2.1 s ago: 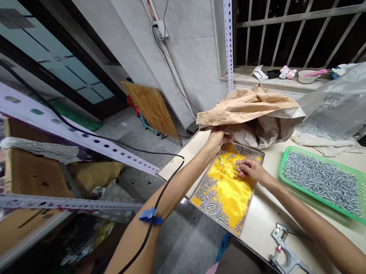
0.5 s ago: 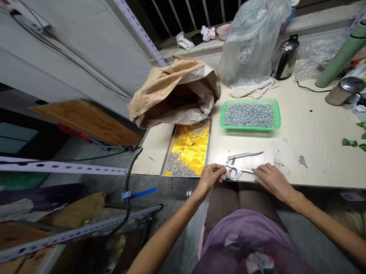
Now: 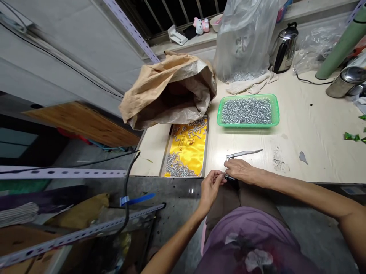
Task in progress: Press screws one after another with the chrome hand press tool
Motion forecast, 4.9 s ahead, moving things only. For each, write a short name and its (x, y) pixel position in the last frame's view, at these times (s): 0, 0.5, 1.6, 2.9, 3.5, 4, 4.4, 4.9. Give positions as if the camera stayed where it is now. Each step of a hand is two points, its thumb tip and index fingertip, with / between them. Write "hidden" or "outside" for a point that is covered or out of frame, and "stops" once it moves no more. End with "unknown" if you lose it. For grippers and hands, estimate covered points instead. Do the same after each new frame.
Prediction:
left hand: (224, 172)/(222, 174) (225, 178)/(226, 179) (230, 168)/(225, 176) (223, 169)/(222, 173) (228, 167)/(226, 172) (232, 178)/(233, 179) (229, 168)/(226, 173) (231, 169)/(227, 174)
right hand: (230, 171)/(231, 176) (225, 170)/(226, 174) (250, 167)/(245, 160) (251, 170)/(251, 173) (251, 171)/(250, 173) (250, 147)/(250, 151) stops

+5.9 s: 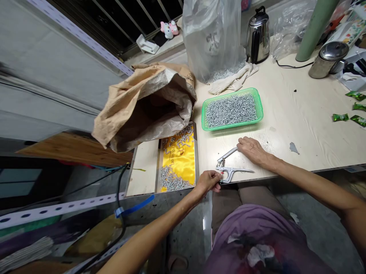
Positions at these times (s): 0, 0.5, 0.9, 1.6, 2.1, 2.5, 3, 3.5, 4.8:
chrome hand press tool: (229, 166) (230, 167) (239, 165) (237, 162) (225, 164) (226, 160) (226, 165) stops
left hand: (224, 175)/(222, 179) (223, 174)/(221, 179) (236, 174)/(237, 159) (237, 164)/(235, 163) (250, 178)/(248, 165) (246, 201)/(249, 189) (194, 177)/(196, 181) (189, 174)/(190, 175) (221, 175)/(219, 178)
right hand: (239, 148)/(240, 150) (240, 172)/(243, 156) (244, 174)/(242, 160) (239, 161)/(240, 163) (240, 148)/(240, 148) (216, 176)/(221, 177) (215, 121)/(212, 116) (232, 168)/(233, 169) (234, 174)/(232, 156)

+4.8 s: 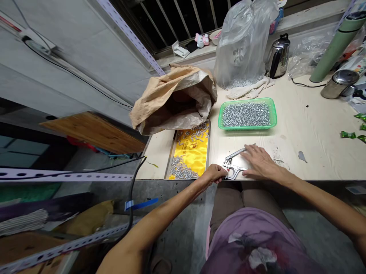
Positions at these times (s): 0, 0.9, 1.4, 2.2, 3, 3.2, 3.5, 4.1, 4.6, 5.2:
chrome hand press tool: (235, 165) (244, 164) (245, 167) (233, 161) (233, 162) (232, 163) (234, 162) (235, 163) stops
small silver screw: hidden hidden hidden hidden hidden hidden (221, 165) (228, 169) stops
left hand: (229, 172)/(227, 175) (242, 171)/(244, 159) (245, 169)/(243, 169) (259, 180)/(257, 165) (203, 169)/(204, 173) (201, 167)/(204, 168) (220, 165)/(221, 166) (228, 168)/(225, 172) (228, 173)/(224, 178) (227, 167)/(221, 175)
right hand: (243, 173)/(242, 156) (249, 170)/(247, 163) (250, 168)/(245, 168) (245, 145)/(244, 147) (233, 124)/(226, 118) (235, 158)/(235, 156) (245, 167)/(245, 167) (247, 167)/(246, 168) (244, 170)/(242, 162) (246, 167)/(247, 159)

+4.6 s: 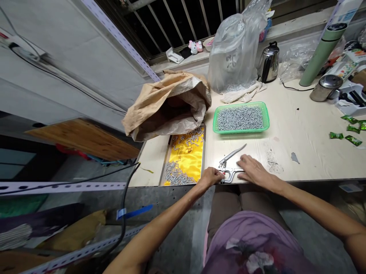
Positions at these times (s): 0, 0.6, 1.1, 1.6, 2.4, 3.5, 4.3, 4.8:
chrome hand press tool: (231, 167) (231, 169) (239, 165) (239, 164) (225, 164) (228, 169) (229, 168) (230, 166)
left hand: (224, 176)/(220, 181) (222, 171)/(217, 179) (237, 170)/(239, 165) (237, 170)/(240, 162) (222, 191)/(224, 187) (195, 176)/(195, 178) (223, 174)/(218, 178) (227, 176)/(220, 179)
right hand: (239, 173)/(238, 165) (242, 170)/(242, 162) (241, 169)/(241, 165) (241, 171)/(241, 161) (213, 173)/(215, 175) (238, 162)/(237, 163) (241, 173)/(240, 175) (239, 172)/(236, 161)

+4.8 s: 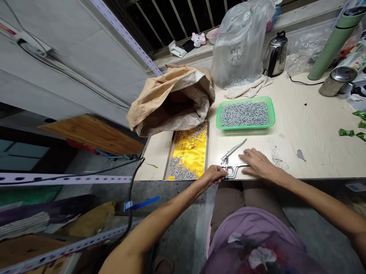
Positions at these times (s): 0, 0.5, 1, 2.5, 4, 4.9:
chrome hand press tool: (233, 163) (232, 164) (240, 159) (227, 160) (234, 161) (234, 163)
left hand: (231, 172)/(223, 175) (227, 172)/(223, 177) (239, 165)/(240, 156) (202, 174)/(205, 173) (230, 168)/(229, 171) (233, 170)/(228, 176)
right hand: (242, 169)/(239, 158) (243, 167)/(241, 154) (242, 165)/(241, 157) (215, 172)/(218, 172) (243, 162)/(243, 163) (246, 166)/(233, 146)

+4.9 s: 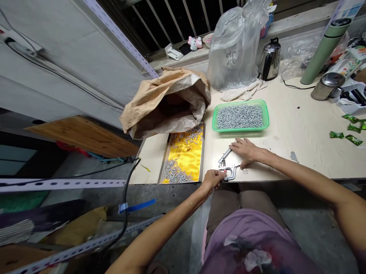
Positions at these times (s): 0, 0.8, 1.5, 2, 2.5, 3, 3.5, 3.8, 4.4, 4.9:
small silver screw: (225, 174) (225, 173) hidden hidden hidden hidden hidden (203, 120) hidden hidden
left hand: (229, 172)/(224, 178) (223, 170)/(222, 176) (237, 168)/(234, 159) (239, 167)/(234, 162) (237, 168)/(236, 156) (224, 174)/(220, 177) (217, 153)/(216, 154) (199, 127)/(201, 124) (185, 167)/(185, 166) (187, 170)/(186, 167)
right hand: (241, 168)/(230, 148) (240, 165)/(235, 155) (240, 166)/(239, 160) (238, 166)/(241, 162) (238, 168)/(238, 157) (241, 153)/(240, 154) (242, 149)/(240, 154) (241, 150)/(241, 153) (240, 150)/(240, 154) (237, 149)/(239, 153)

